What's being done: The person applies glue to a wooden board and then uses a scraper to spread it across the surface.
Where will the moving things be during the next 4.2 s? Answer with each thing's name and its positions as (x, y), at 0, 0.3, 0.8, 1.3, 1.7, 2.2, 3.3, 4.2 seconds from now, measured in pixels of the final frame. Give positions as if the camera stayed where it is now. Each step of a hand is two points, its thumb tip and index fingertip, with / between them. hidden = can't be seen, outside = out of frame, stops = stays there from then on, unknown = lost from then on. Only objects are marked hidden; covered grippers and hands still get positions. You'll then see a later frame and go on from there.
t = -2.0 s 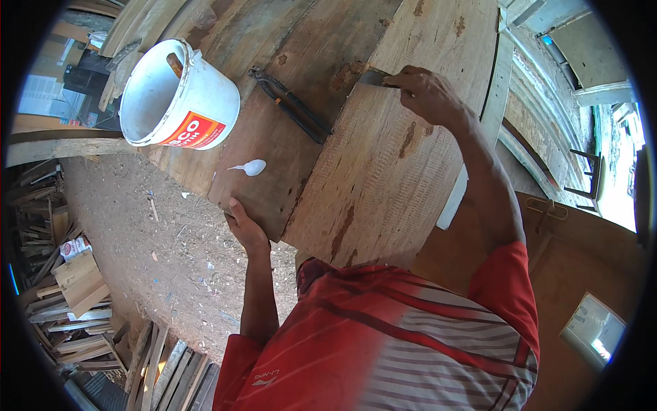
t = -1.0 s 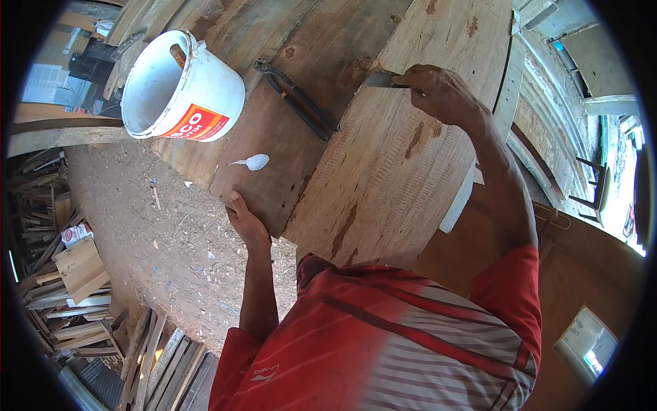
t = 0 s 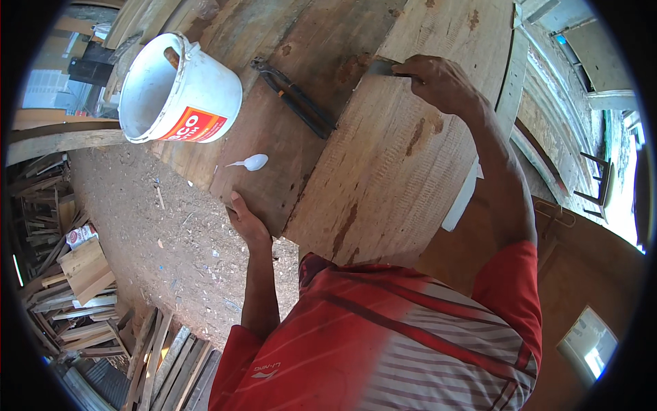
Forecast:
metal scraper with wooden handle: (397, 70) (399, 70) (396, 85) (406, 54) (401, 75) (403, 62) (421, 59) (415, 53)
right hand: (418, 77)/(400, 68) (418, 76)/(401, 67) (414, 84)/(395, 79) (426, 50)/(405, 49) (417, 68)/(399, 67) (424, 57)/(405, 54) (433, 64)/(421, 55) (423, 59)/(415, 50)

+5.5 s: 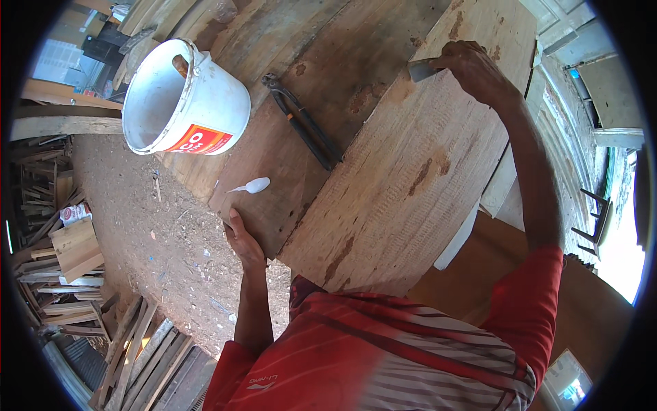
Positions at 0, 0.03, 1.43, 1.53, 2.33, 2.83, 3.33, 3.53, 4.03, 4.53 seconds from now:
metal scraper with wooden handle: (436, 66) (438, 65) (448, 82) (443, 98) (439, 77) (440, 71) (440, 69) (433, 81) (437, 69) (432, 72)
right hand: (451, 66)/(434, 64) (451, 65)/(435, 63) (459, 94)/(450, 82) (453, 107)/(447, 95) (447, 83)/(438, 75) (445, 78)/(439, 68) (444, 77)/(439, 70) (440, 85)/(435, 77) (445, 74)/(435, 66) (437, 79)/(433, 70)

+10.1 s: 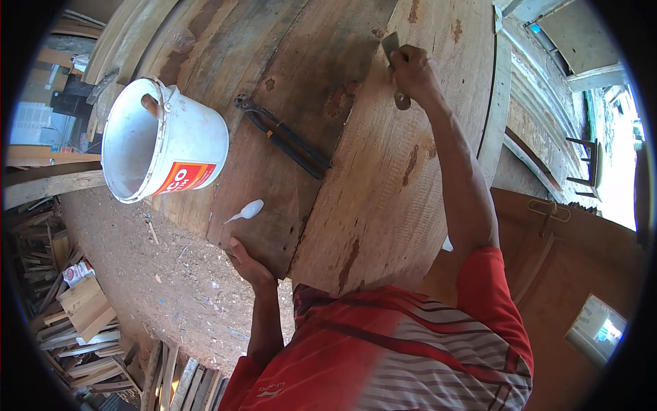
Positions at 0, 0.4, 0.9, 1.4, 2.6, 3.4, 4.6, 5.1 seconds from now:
metal scraper with wooden handle: (396, 67) (404, 82) (400, 127) (400, 127) (400, 127) (400, 127) (431, 119) (415, 65)
left hand: (229, 240)/(229, 231) (234, 238)/(236, 224) (258, 238)/(266, 228) (284, 231)/(273, 216) (279, 232)/(270, 216) (238, 237)/(243, 225) (340, 57)/(326, 43) (341, 23)/(336, 10)
right hand: (393, 53)/(393, 65) (401, 69)/(399, 72) (208, 67)/(204, 44) (201, 135)/(193, 131) (173, 140)/(187, 126) (400, 56)/(402, 55) (430, 128)/(425, 110) (416, 76)/(411, 66)

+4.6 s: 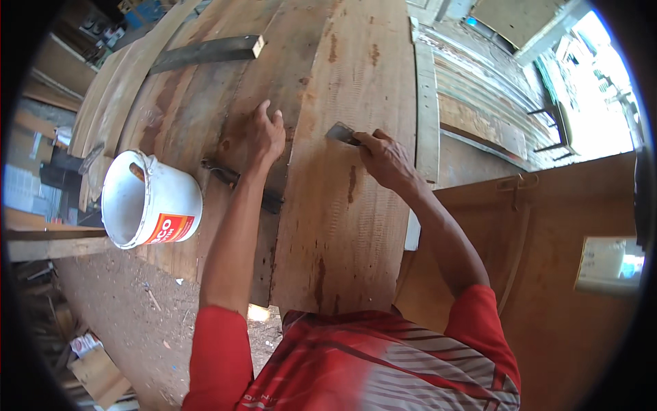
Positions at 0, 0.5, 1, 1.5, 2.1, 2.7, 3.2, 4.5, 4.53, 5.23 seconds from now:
metal scraper with wooden handle: (357, 141) (334, 100) (326, 94) (329, 88) (328, 81) (332, 83) (325, 106) (328, 105) (322, 106) (329, 113)
left hand: (276, 112)/(265, 102) (274, 82)/(268, 71) stops
right hand: (364, 149)/(357, 135) (342, 108)/(337, 102) (335, 100)/(331, 97) (338, 93)/(333, 90) (338, 84)/(336, 83) (341, 87)/(338, 85) (330, 115)/(330, 103) (327, 114)/(332, 110) (322, 112)/(328, 111) (329, 115)/(337, 102)

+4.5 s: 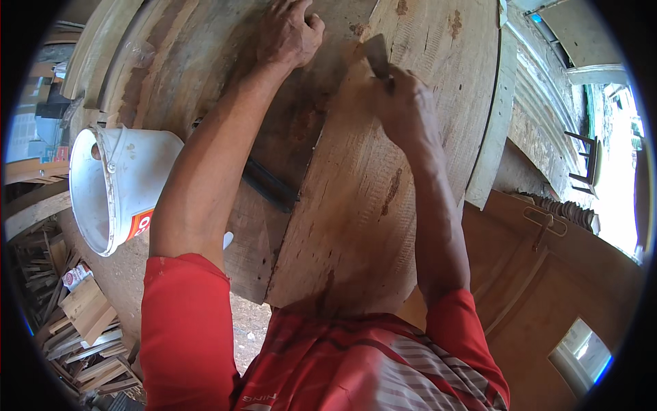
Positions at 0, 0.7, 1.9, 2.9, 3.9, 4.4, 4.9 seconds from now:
metal scraper with wooden handle: (385, 76) (393, 89) (381, 86) (418, 109) stops
right hand: (379, 79)/(385, 77) (387, 86)/(400, 69) (377, 84)/(384, 77) (345, 85)/(361, 55) (345, 72)/(363, 44) (341, 73)/(363, 45) (338, 83)/(365, 49)

